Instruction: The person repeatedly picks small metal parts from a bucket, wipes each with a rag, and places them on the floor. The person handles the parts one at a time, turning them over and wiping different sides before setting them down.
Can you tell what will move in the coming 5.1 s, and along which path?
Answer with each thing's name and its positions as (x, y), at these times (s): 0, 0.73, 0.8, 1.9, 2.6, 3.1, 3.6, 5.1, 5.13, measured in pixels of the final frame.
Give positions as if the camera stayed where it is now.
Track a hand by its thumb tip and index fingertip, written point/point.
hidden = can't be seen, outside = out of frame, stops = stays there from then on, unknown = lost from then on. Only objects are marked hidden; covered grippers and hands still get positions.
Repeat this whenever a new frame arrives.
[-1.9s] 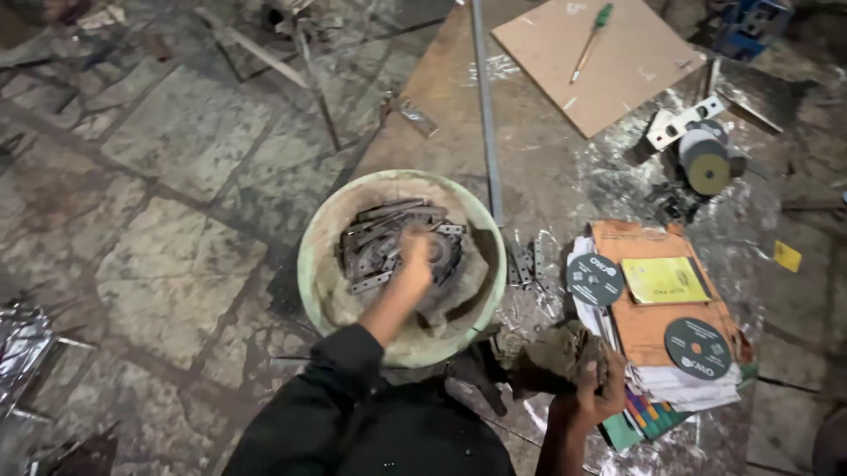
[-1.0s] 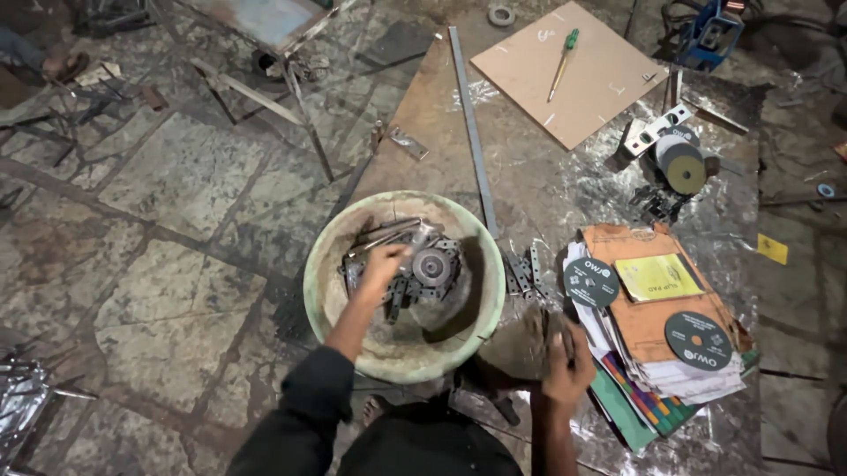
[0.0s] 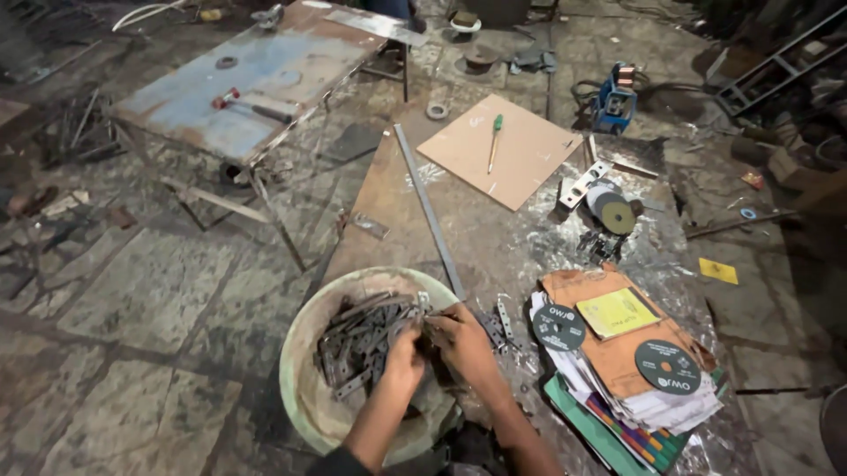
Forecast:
dirty brown rag: (441, 344) (471, 368) (470, 369) (432, 336) (417, 331) (427, 324) (419, 324) stops
perforated metal strip: (425, 317) (437, 320) (435, 320) (390, 314) (382, 291) (388, 314) (379, 286) (385, 314) (382, 314)
left hand: (418, 327)/(423, 319) (431, 319)/(439, 308) (431, 320)/(440, 309) (419, 316)/(426, 305) (408, 301)/(416, 293) (417, 317)/(420, 298) (408, 300)/(410, 289) (420, 325)/(427, 318) (415, 324)/(423, 315)
right hand: (434, 333)/(429, 318) (450, 324)/(446, 308) (448, 316)/(445, 300) (430, 322)/(436, 296) (415, 334)/(414, 308) (428, 314)/(430, 289) (411, 320)/(406, 294) (421, 311)/(419, 283) (418, 316)/(415, 288)

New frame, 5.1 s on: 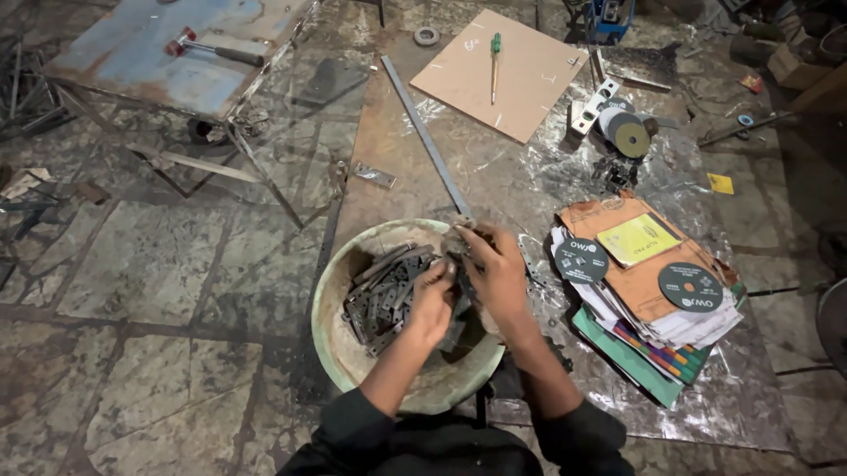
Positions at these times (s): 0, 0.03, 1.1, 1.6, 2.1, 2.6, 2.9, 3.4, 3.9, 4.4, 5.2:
dirty brown rag: (466, 268) (462, 269) (464, 287) (719, 410) (620, 358) (571, 352) (580, 358) (544, 324) (480, 284) (477, 292) (496, 278)
perforated metal strip: (451, 268) (448, 269) (453, 280) (538, 273) (520, 252) stops
perforated metal strip: hidden hidden hidden hidden hidden hidden hidden (416, 251) (464, 272) (457, 281) (449, 281)
left hand: (455, 270)/(462, 263) (450, 270)/(457, 260) (453, 277)/(463, 265) (532, 273)/(533, 272) (441, 264)/(440, 263) (452, 267)/(452, 256) (451, 261)/(451, 252) (409, 239)/(408, 238) (464, 275)/(466, 262) (464, 283)/(462, 270) (444, 274)/(448, 269)
right hand: (467, 258)/(465, 228) (465, 263)/(460, 234) (473, 301)/(467, 277) (757, 447)/(747, 426) (644, 359)/(648, 346) (596, 359)/(603, 334) (604, 367)/(607, 359) (552, 326)/(563, 302) (477, 286)/(482, 270) (484, 287)/(489, 264) (497, 284)/(507, 259)

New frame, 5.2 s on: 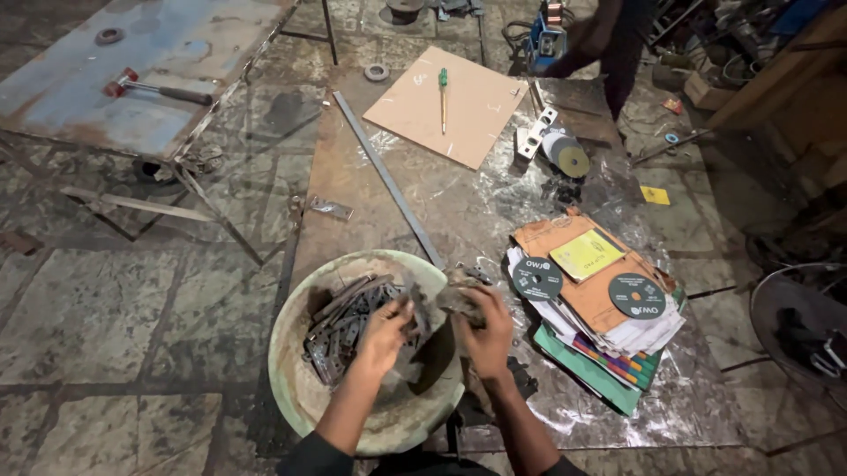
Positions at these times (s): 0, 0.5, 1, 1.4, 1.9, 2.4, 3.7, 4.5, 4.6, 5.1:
dirty brown rag: (461, 307) (439, 310) (437, 304) (424, 314) (441, 294) (424, 301) (445, 349) (422, 312) (422, 310) (433, 297)
perforated metal strip: (416, 311) (427, 317) (429, 284) (417, 275) (429, 309) (416, 272) (406, 288) (413, 289) (414, 291) (428, 294)
left hand: (410, 304)/(414, 298) (425, 312)/(430, 308) (431, 304)/(437, 289) (407, 282)/(417, 277) (425, 310)/(429, 299) (411, 290)/(416, 282) (398, 298)/(401, 285) (399, 297)/(426, 284) (399, 296)/(423, 287) (431, 315)/(427, 285)
right hand: (462, 312)/(469, 287) (440, 312)/(435, 288) (444, 313)/(439, 289) (432, 318)/(427, 293) (440, 299)/(437, 275) (428, 306)/(422, 282) (446, 336)/(434, 311) (431, 325)/(421, 304) (430, 312)/(423, 288) (435, 284)/(429, 263)

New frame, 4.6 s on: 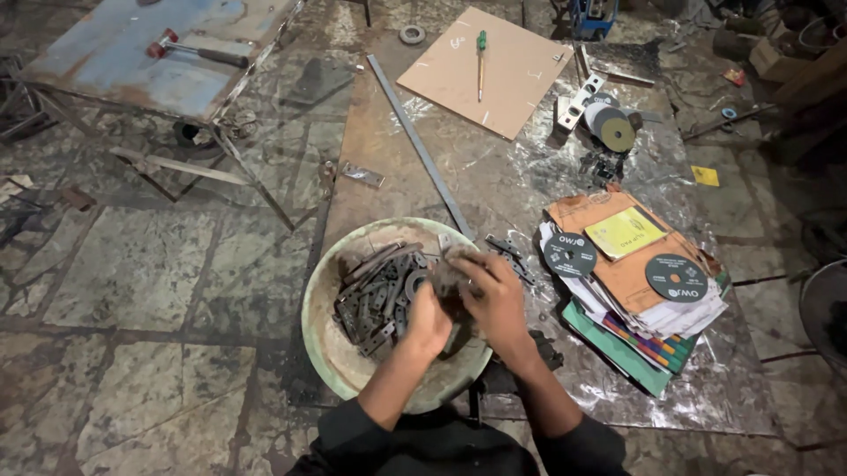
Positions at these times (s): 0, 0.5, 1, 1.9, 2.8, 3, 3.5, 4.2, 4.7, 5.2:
dirty brown rag: (453, 280) (464, 268) (481, 303) (548, 360) (522, 349) (517, 339) (499, 333) (485, 297) (482, 275) (483, 292)
perforated metal strip: (445, 264) (459, 268) (458, 273) (505, 253) hidden hidden hidden hidden hidden hidden
perforated metal strip: hidden hidden hidden hidden hidden hidden (359, 293) (471, 291) (463, 286) (468, 291)
left hand: (429, 268)/(453, 260) (460, 289)/(458, 259) (465, 296)/(470, 275) (516, 257)/(499, 235) (387, 294)/(377, 277) (367, 293)/(361, 283) (359, 292)/(361, 294) (475, 296)/(474, 282) (469, 289)/(472, 274) (467, 291)/(469, 285)
right hand: (461, 283)/(456, 259) (468, 256)/(462, 234) (472, 271)/(462, 251) (575, 358)/(581, 340) (527, 344)/(531, 325) (524, 331)/(527, 316) (504, 329)/(505, 312) (482, 288)/(484, 269) (488, 276)/(487, 261) (485, 277)/(478, 255)

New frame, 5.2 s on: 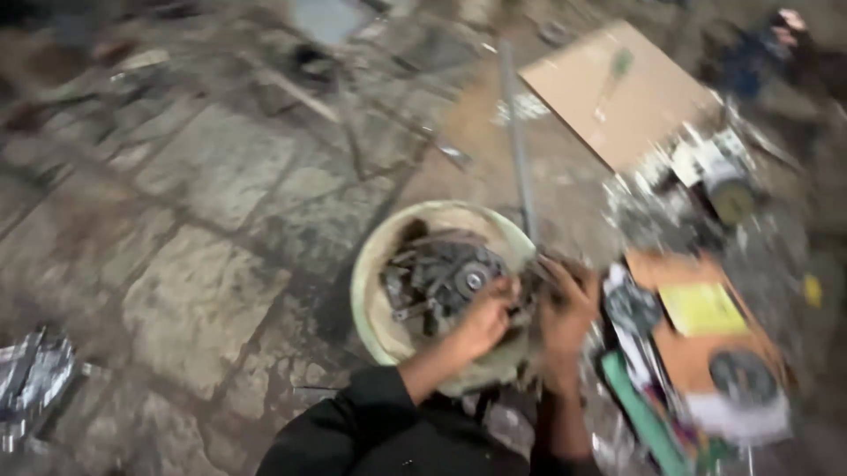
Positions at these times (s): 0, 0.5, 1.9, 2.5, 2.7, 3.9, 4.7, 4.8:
dirty brown rag: (537, 297) (545, 295) (565, 291) (571, 325) (565, 329) (533, 279) (527, 295) (554, 299)
perforated metal strip: (516, 291) (586, 260) (590, 275) (578, 248) (570, 255) (556, 272) (588, 260) (585, 290)
left hand: (515, 291)/(519, 286) (521, 293)/(528, 279) (528, 302)/(537, 268) (511, 253)/(530, 241) (494, 238)/(530, 234) (493, 257)/(525, 257) (495, 254)/(537, 254) (506, 282)/(537, 285)
right hand: (545, 284)/(547, 260) (542, 290)/(549, 275) (567, 258)/(578, 240) (589, 303)/(600, 292) (562, 297)/(572, 284) (535, 262)/(541, 245) (532, 285)/(536, 273) (556, 272)/(561, 257)

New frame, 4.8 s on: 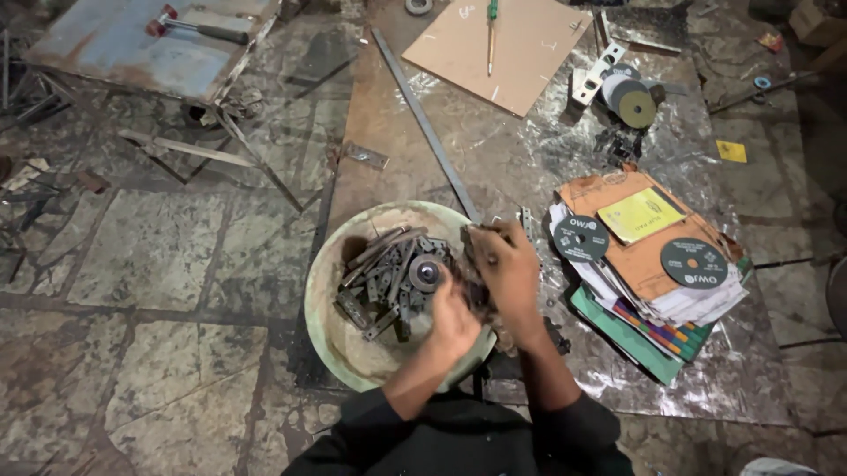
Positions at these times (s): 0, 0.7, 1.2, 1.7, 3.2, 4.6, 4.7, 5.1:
dirty brown rag: (482, 271) (587, 363) (522, 349) (520, 336) (466, 269) (456, 261) (447, 278) (456, 277)
perforated metal strip: (467, 271) (517, 234) (502, 224) stops
perforated metal strip: hidden hidden hidden hidden (458, 266) (448, 243) (440, 225) (448, 224)
left hand: (441, 268)/(472, 258) (506, 229)/(525, 235) (383, 256)/(382, 241) (372, 282)/(368, 272) (457, 275)/(462, 254) (449, 254)/(451, 231) (433, 239)/(438, 228) (447, 246)/(451, 228)
right hand: (475, 245)/(474, 229) (628, 338)/(631, 324) (548, 331)/(549, 321) (541, 310)/(543, 302) (464, 256)/(462, 240) (454, 238)/(454, 222) (449, 260)/(446, 242) (458, 263)/(448, 243)

